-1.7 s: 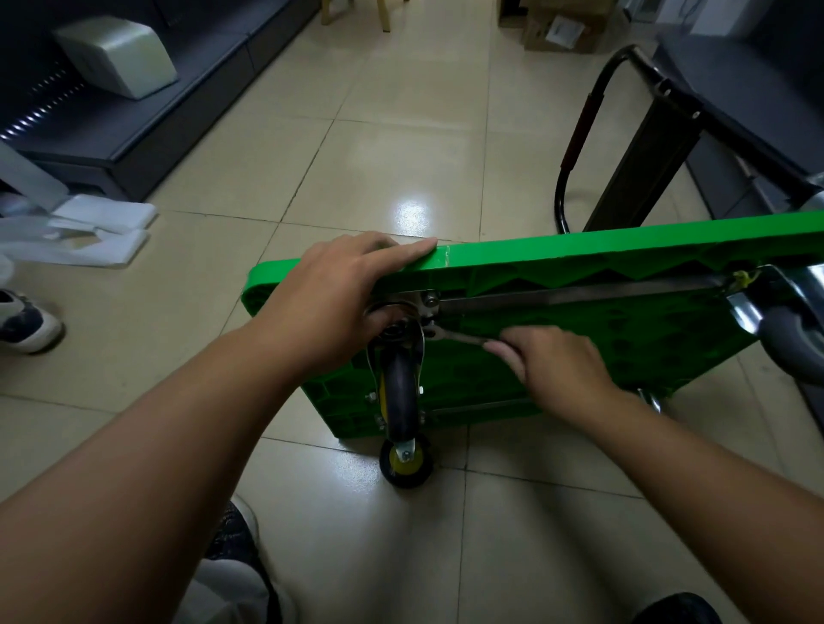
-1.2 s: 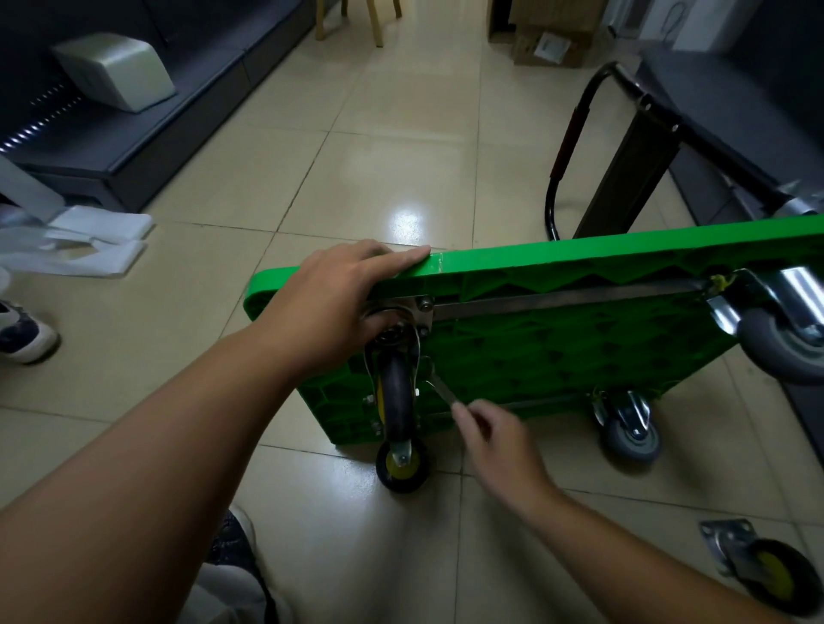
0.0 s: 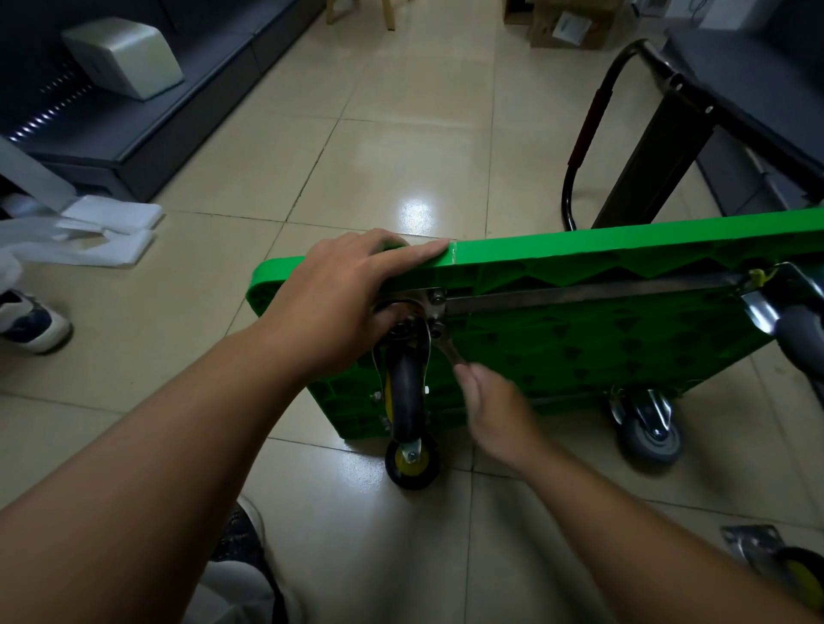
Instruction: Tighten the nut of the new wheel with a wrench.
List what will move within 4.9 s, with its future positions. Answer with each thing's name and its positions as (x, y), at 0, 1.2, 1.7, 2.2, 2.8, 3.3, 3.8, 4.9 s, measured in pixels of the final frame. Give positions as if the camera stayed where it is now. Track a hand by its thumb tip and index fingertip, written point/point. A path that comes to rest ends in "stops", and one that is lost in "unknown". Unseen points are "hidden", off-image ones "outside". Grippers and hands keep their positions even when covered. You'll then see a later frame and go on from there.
silver open-end wrench: (453, 355) (490, 317) (469, 348) (493, 419) (483, 323) (448, 363) (505, 427) (448, 362)
right hand: (452, 372)/(459, 404) (507, 313)/(513, 305) (472, 364)/(477, 386) (496, 427)/(523, 439) (510, 326)/(515, 310) (441, 370)/(430, 400) (522, 427)/(522, 407) (442, 377)/(435, 403)

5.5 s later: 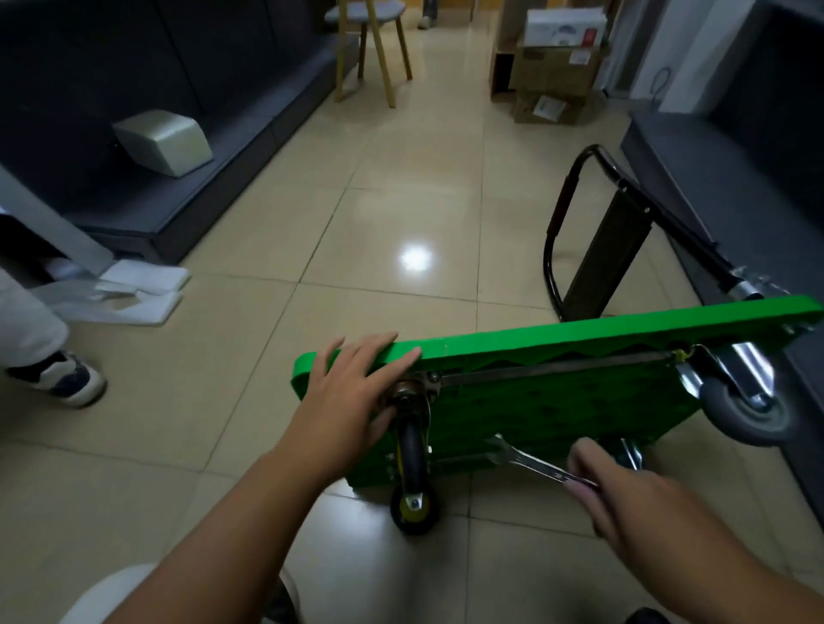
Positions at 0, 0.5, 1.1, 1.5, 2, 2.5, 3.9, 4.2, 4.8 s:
silver open-end wrench: (547, 470) (491, 398) (475, 398) (439, 426) (485, 407) (469, 391) (473, 390) (466, 407) (479, 438)
left hand: (388, 413)/(412, 346) (394, 397)/(414, 339) (398, 389)/(414, 334) stops
right hand: (555, 482)/(581, 482) (504, 402)/(520, 403) (490, 407)/(505, 406) (436, 442)/(436, 451) (503, 415)/(518, 413) (491, 399)/(504, 397) (497, 395)/(508, 391) (474, 423)/(486, 436) (493, 446)/(498, 441)

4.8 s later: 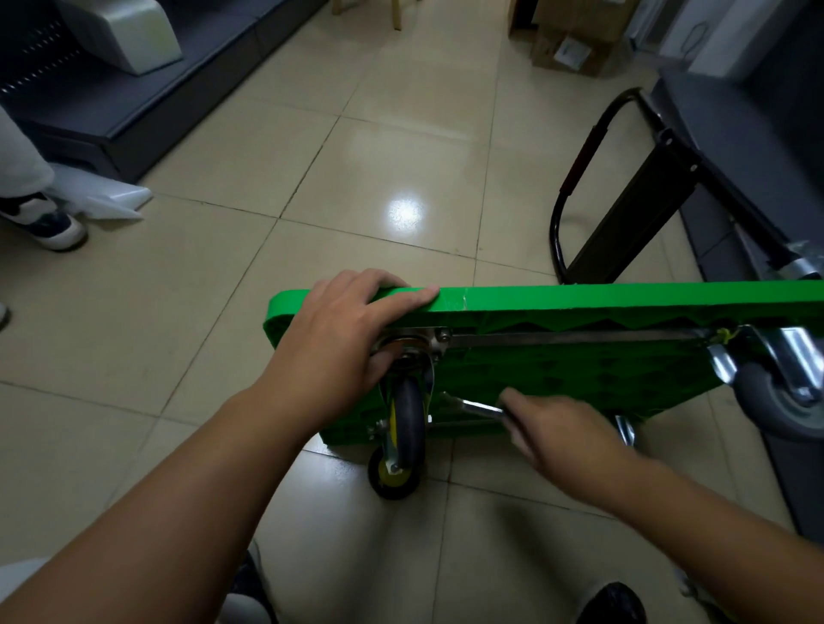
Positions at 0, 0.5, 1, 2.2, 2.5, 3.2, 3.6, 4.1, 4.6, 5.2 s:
silver open-end wrench: (487, 410) (478, 357) (467, 373) (480, 352) (476, 369) (474, 457) (485, 353) (481, 356) (474, 361) (457, 376)
right hand: (502, 421)/(508, 416) (526, 370)/(513, 352) (482, 380)/(493, 406) (505, 357)/(528, 354) (495, 370)/(517, 389) (482, 458)/(506, 487) (496, 366)/(531, 361) (492, 357)/(529, 354) (482, 366)/(513, 369) (474, 373)/(483, 408)

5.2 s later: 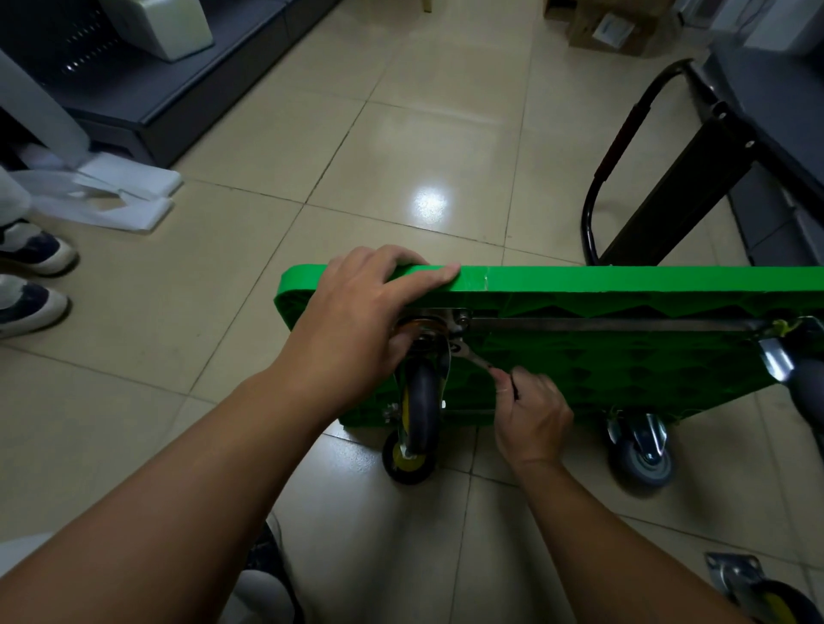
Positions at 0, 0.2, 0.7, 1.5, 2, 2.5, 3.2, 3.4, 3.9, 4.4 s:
silver open-end wrench: (484, 364) (484, 364) (524, 326) (514, 331) (502, 333) (497, 340) (403, 289) (387, 293) (422, 292) (416, 276)
left hand: (413, 326)/(445, 258) (413, 326)/(445, 259) (403, 319)/(417, 239) (397, 320)/(397, 235) (393, 327)/(397, 237) (379, 330)/(391, 235) (365, 320)/(374, 237) (364, 316)/(372, 235) (362, 317)/(370, 231) (367, 326)/(371, 232)
right hand: (503, 361)/(511, 399) (493, 367)/(509, 401) (541, 328)/(591, 364) (516, 337)/(557, 378) (516, 337)/(540, 376) (505, 355)/(527, 400) (385, 278)/(471, 241) (373, 281)/(444, 254) (399, 299)/(477, 278) (396, 280)/(492, 252)

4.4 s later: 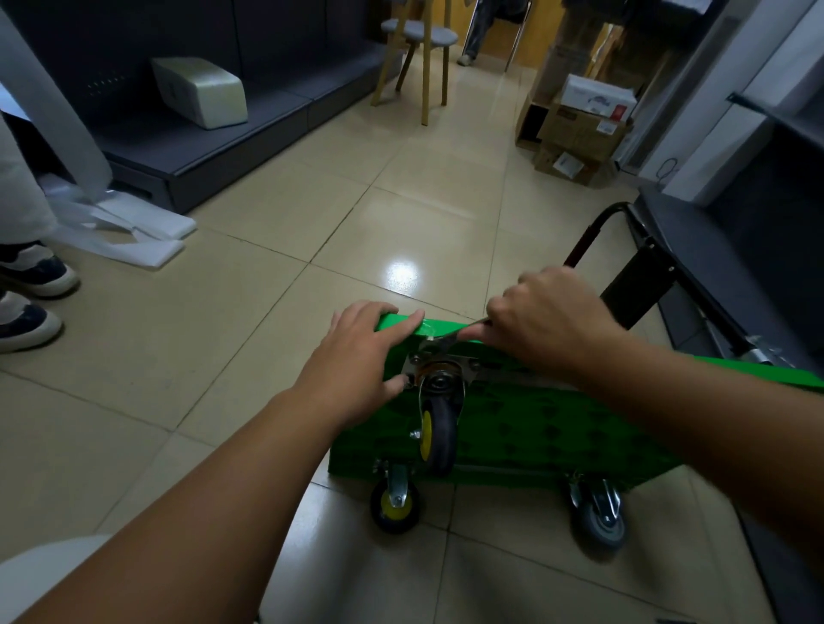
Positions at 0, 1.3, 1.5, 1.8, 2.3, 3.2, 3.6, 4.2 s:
silver open-end wrench: (461, 333) (426, 339) (419, 342) (405, 361) (413, 352) (357, 439) (402, 467) (412, 443)
left hand: (408, 369)/(421, 299) (407, 363)/(421, 301) (409, 363)/(417, 311) (405, 365)/(403, 320) (405, 371)/(414, 323) (359, 368)/(410, 355) (365, 379)/(419, 350) (403, 379)/(417, 345)
right hand: (450, 334)/(514, 322) (420, 326)/(472, 307) (409, 315)/(449, 311) (415, 323)/(430, 326) (404, 308)/(428, 318) (356, 434)/(429, 441) (402, 470)/(381, 529) (413, 440)/(384, 463)

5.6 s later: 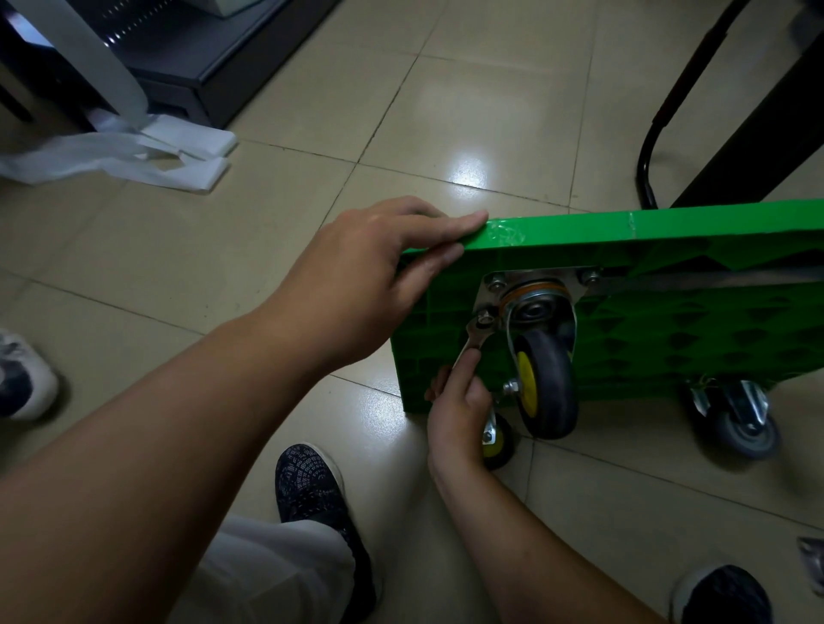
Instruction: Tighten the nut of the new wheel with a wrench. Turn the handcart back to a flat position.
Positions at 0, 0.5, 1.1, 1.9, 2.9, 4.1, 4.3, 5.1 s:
silver open-end wrench: (471, 349) (454, 347) (470, 459) (509, 507) (523, 500) outside outside hidden
left hand: (450, 243)/(482, 205) (450, 239)/(471, 202) (447, 241)/(475, 201) (468, 297)/(485, 202) (461, 298)/(481, 204) outside unknown
right hand: (468, 350)/(439, 383) (444, 344)/(413, 389) (475, 465)/(484, 482) (531, 529)/(520, 531) (527, 525)/(543, 531) outside unknown

